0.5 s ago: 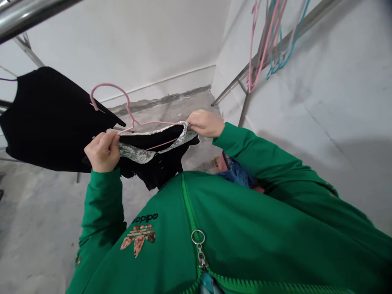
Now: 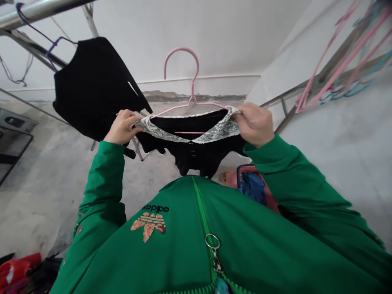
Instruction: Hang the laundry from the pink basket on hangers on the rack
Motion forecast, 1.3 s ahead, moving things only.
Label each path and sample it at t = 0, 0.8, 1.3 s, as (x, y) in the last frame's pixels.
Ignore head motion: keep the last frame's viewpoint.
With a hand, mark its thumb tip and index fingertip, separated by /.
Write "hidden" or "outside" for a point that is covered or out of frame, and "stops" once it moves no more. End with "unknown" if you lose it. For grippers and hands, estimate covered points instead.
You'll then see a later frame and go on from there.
pink hanger: (192, 104) (199, 95) (199, 99)
left hand: (144, 128)/(144, 120) (161, 107)/(159, 103) (152, 118)/(149, 112)

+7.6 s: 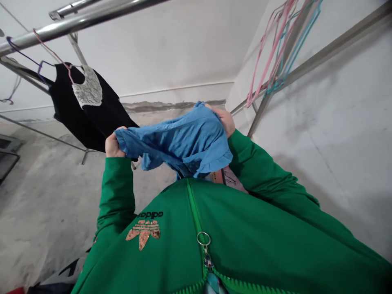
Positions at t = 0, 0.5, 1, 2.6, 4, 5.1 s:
blue dress: (181, 143) (206, 140) (196, 140) (170, 157) (158, 146) (165, 150)
pink hanger: hidden hidden hidden (195, 143) (197, 153) (190, 147)
left hand: (121, 125)/(124, 128) (185, 140)/(185, 140) (165, 124)/(168, 125) (160, 112)/(152, 129) (145, 126)/(147, 129) (147, 131)/(149, 131)

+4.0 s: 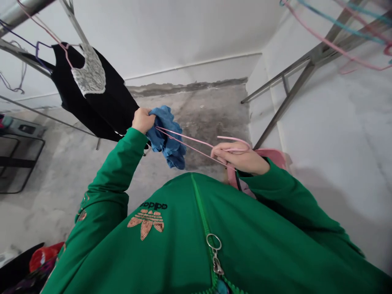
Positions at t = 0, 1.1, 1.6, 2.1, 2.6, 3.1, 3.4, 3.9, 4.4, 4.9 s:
blue dress: (167, 137) (174, 142) (189, 145) (180, 142) (180, 146) (165, 150) (167, 151) (173, 154) (177, 152) (174, 148)
pink hanger: (211, 149) (203, 142) (202, 135) (201, 107) (171, 119) (182, 119) (183, 127) (168, 143) (167, 137) (172, 131)
left hand: (153, 116)/(155, 119) (155, 121)/(157, 121) (181, 132)/(184, 132) (175, 121)/(175, 123) (150, 131)/(151, 131) (158, 131)/(159, 132) (158, 139)/(160, 139) (147, 150)/(148, 149) (141, 146)/(145, 140) (148, 138)/(152, 136)
right hand: (213, 151)/(214, 160) (202, 143)/(204, 152) (195, 134)/(197, 139) (193, 141)/(198, 138) (225, 129)/(221, 128) (183, 154)/(180, 156) (177, 149)/(180, 148) unknown

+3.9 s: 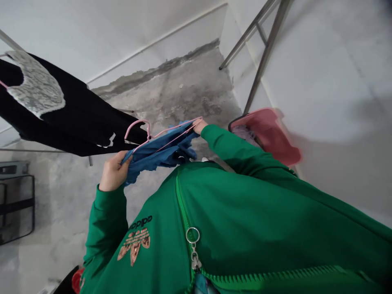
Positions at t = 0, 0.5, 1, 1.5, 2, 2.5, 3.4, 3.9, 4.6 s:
blue dress: (162, 151) (166, 147) (160, 145) (166, 142) (182, 130) (181, 135) (179, 136) (170, 134) (175, 123)
pink hanger: (152, 141) (150, 135) (152, 127) (155, 122) (168, 100) (181, 100) (174, 89) (143, 90) (140, 81)
left hand: (131, 156)/(134, 154) (125, 153)/(127, 146) (128, 144)/(132, 140) (129, 136)/(134, 133) (129, 151)/(129, 144) (129, 133)/(132, 136) (140, 124)/(141, 125) (114, 125)/(115, 124) (105, 124)/(108, 121)

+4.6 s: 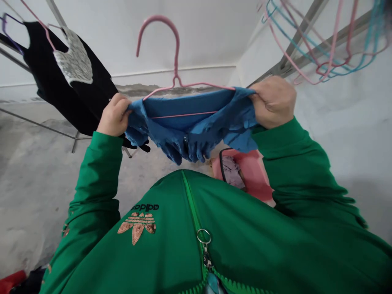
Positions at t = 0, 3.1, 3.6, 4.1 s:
blue dress: (190, 127) (106, 100) stops
pink hanger: (177, 87) hidden hidden (93, 28)
light gray garment: (233, 172) (270, 153) (273, 141) (186, 136)
left hand: (131, 109)/(134, 107) (216, 168)/(212, 171) (251, 124)/(249, 121) (155, 107)/(159, 103)
right hand: (246, 94)/(239, 97) (257, 152)/(249, 154) (269, 180)/(248, 171) (218, 122)/(220, 126)

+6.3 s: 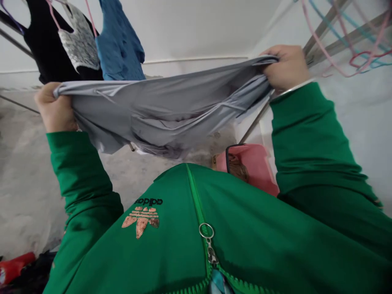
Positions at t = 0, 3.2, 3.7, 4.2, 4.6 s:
light gray garment: (168, 113) (244, 148) (206, 136) (196, 138) (185, 142)
left hand: (71, 97)/(71, 90) (184, 110)/(186, 118) (155, 94)/(153, 94) (174, 97)/(166, 101) (182, 105)/(171, 108)
right hand: (260, 67)/(253, 64) (344, 134)/(341, 133) (285, 136)/(279, 133) (352, 27)/(344, 24) outside

